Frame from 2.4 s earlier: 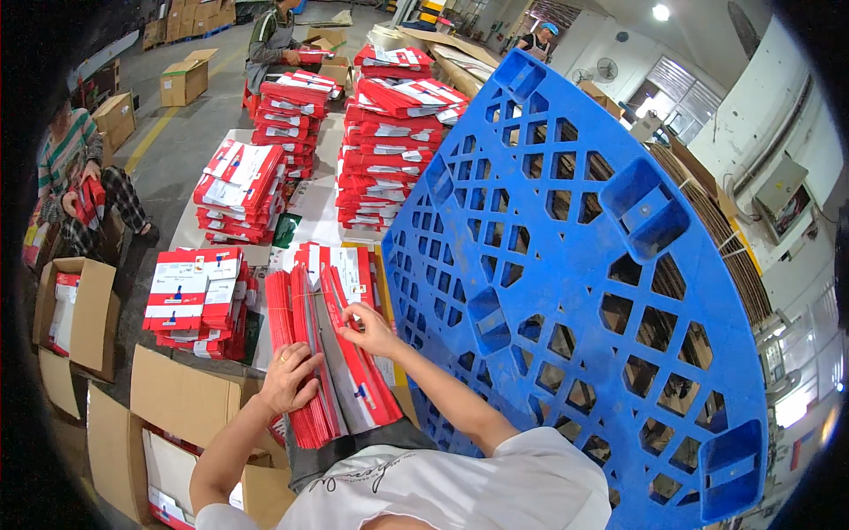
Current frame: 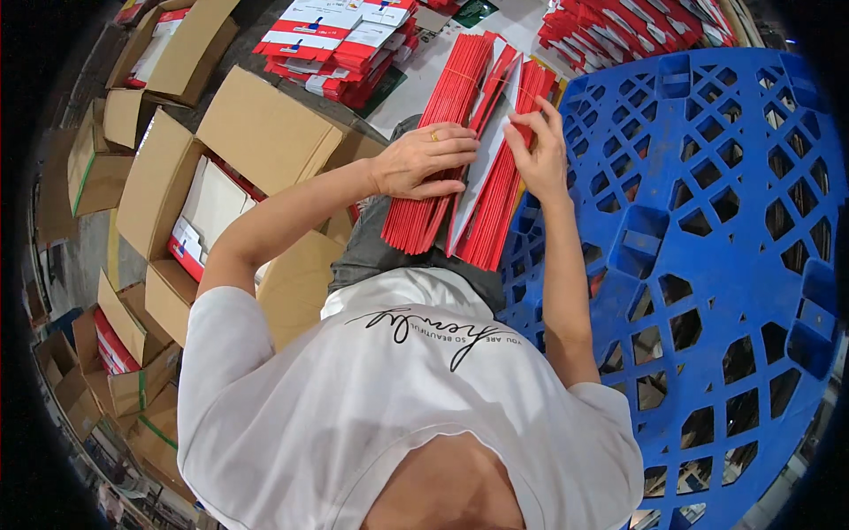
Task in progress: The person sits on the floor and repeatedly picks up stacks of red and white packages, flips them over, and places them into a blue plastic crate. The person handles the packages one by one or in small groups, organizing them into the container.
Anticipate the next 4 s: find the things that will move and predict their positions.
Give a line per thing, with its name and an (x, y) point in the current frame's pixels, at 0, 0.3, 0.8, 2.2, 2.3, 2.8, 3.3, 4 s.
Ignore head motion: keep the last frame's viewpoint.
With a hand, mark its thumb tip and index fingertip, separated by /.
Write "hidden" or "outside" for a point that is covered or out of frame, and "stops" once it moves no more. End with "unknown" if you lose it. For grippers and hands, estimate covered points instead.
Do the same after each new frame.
right hand: (503, 128)/(510, 113) (497, 130)/(518, 114) (493, 130)/(510, 115) (499, 132)/(513, 102) (500, 133)/(504, 97) (491, 130)/(509, 122) (501, 136)/(492, 112) (497, 138)/(495, 109)

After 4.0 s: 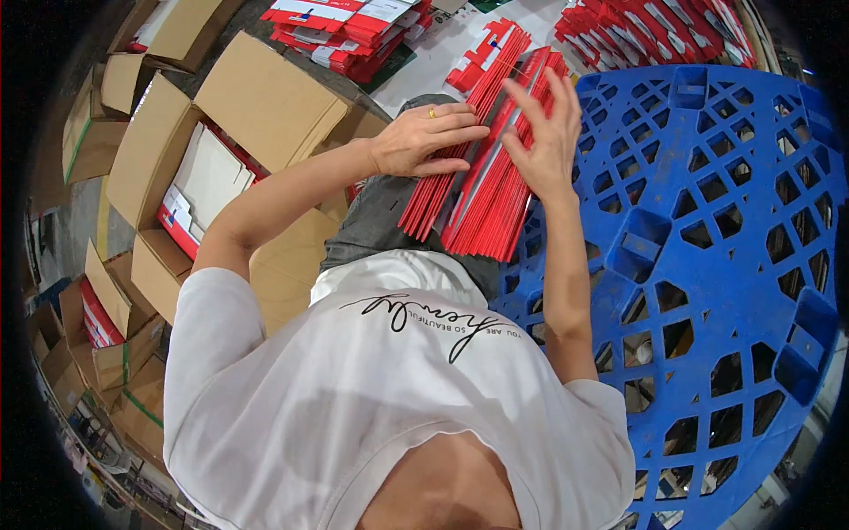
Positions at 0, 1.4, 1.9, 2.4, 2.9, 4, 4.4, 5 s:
stack of flat red and white cartons: (488, 143) (494, 153) (491, 153) (492, 152) (483, 153) (432, 118) (370, 137) (258, 122)
left hand: (461, 165)/(486, 132) (462, 155)/(479, 136) (457, 153)/(478, 129) (460, 153)/(476, 130) (467, 154)/(483, 98) (321, 151)/(316, 110) (281, 150)/(304, 141) (237, 204)/(239, 189)
right hand: (511, 126)/(513, 97) (502, 120)/(527, 109) (513, 123)/(500, 98) (498, 114)/(524, 109) (533, 113)/(539, 86) (603, 99)/(600, 61) (430, 114)/(439, 95) (252, 60)/(253, 40)

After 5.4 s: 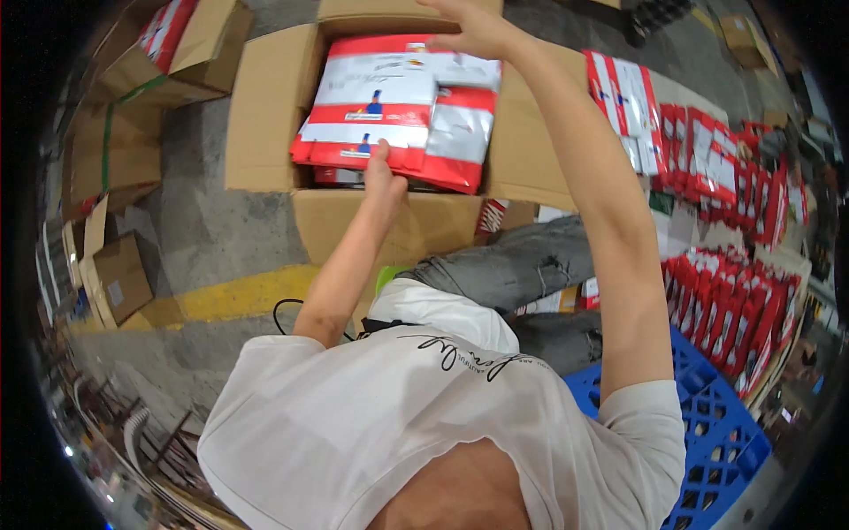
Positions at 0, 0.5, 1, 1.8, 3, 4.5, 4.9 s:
stack of flat red and white cartons: (398, 113) (380, 104) (418, 97) stops
stack of flat red and white cartons: (564, 299) (564, 299) (610, 245) (642, 291) (618, 339) (593, 290) (581, 276)
left hand: (383, 140)/(389, 137) (366, 138)/(372, 140) (618, 219)/(624, 204) (604, 236)/(600, 216) (606, 302)/(629, 292) (580, 342)/(601, 345) (583, 332)/(603, 339)
right hand: (435, 35)/(433, 4) (673, 294)/(672, 291) (596, 276)/(596, 283) (649, 322)/(657, 326) (625, 309)/(623, 308) (623, 330)/(620, 318) (626, 329)/(626, 322)

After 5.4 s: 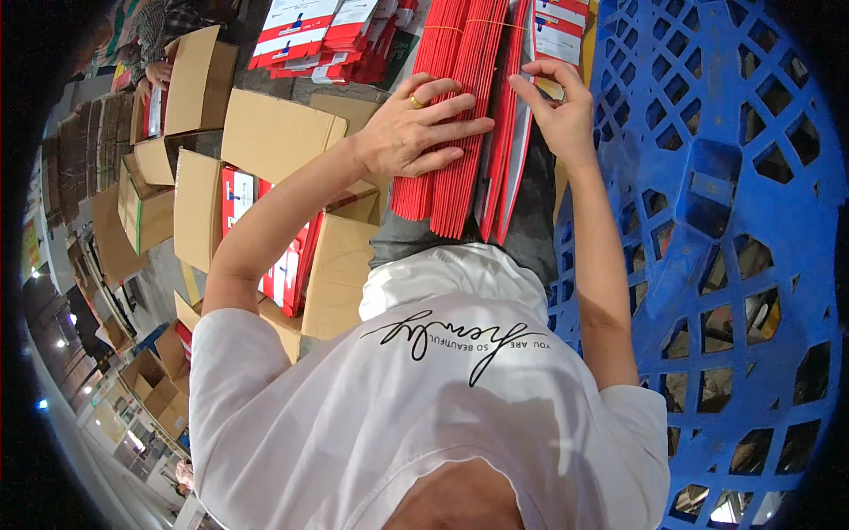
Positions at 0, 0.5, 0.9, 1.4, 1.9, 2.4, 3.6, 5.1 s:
stack of flat red and white cartons: (464, 113) (468, 111) (469, 112) (480, 104) (482, 112) (481, 116) (469, 108) (468, 107)
left hand: (456, 151)/(492, 126) (455, 149)/(491, 122) (457, 148)/(490, 122) (458, 138)/(494, 110) (450, 146)/(479, 116) (447, 143)/(474, 114) (445, 137)/(477, 109) (440, 130)/(469, 95)
right hand: (513, 79)/(525, 68) (535, 76)/(538, 68) (508, 85)/(526, 74) (518, 83)/(497, 60) (510, 97)/(499, 69) (509, 99)/(499, 70) (481, 90)/(504, 83) (464, 82)/(493, 77)

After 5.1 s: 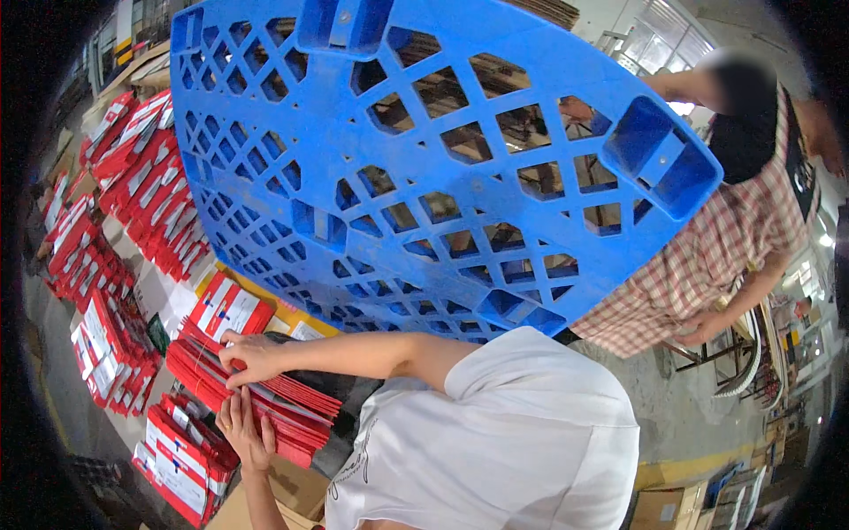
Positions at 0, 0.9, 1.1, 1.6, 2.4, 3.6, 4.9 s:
left hand: (261, 419)/(240, 391) (276, 412)/(253, 385) (275, 409)/(254, 381) (276, 408)/(253, 384) (275, 403)/(260, 396) (274, 398)/(254, 373) (272, 408)/(255, 393)
right hand: (233, 391)/(234, 371) (234, 368)/(229, 354) (235, 361)/(225, 348) (236, 351)/(221, 341) (244, 342)/(233, 341) (238, 361)/(231, 345) (238, 352)/(219, 343)

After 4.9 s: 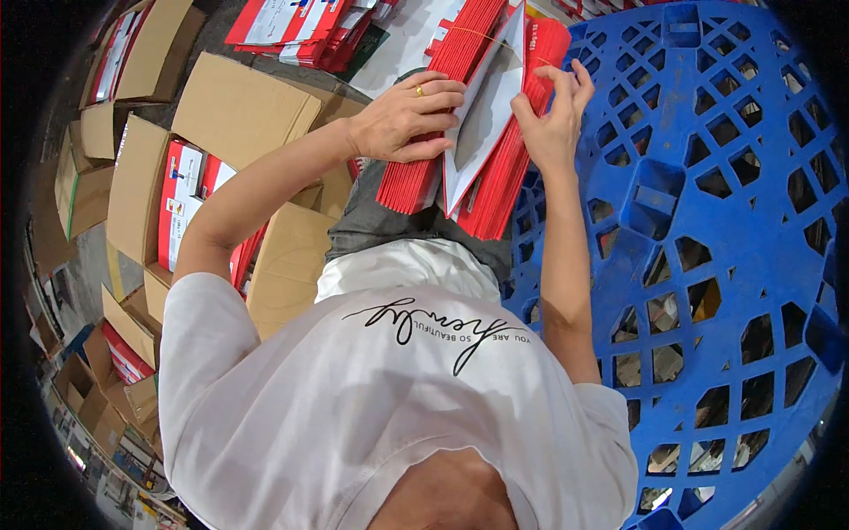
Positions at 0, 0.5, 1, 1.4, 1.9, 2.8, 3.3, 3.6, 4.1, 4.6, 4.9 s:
left hand: (446, 145)/(465, 120) (451, 148)/(474, 112) (450, 152)/(468, 117) (454, 150)/(468, 113) (457, 145)/(474, 115) (454, 140)/(479, 115) (458, 143)/(479, 108) (451, 146)/(468, 114) (449, 145)/(460, 117) (457, 148)/(470, 112) (450, 144)/(472, 112)
right hand: (517, 94)/(528, 69) (516, 104)/(496, 83) (507, 95)/(518, 83) (514, 103)/(490, 75) (489, 91)/(508, 78) (516, 97)/(508, 86) (510, 101)/(492, 71) (493, 93)/(512, 82) (497, 95)/(511, 79) (494, 102)/(475, 74) (481, 91)/(498, 85)

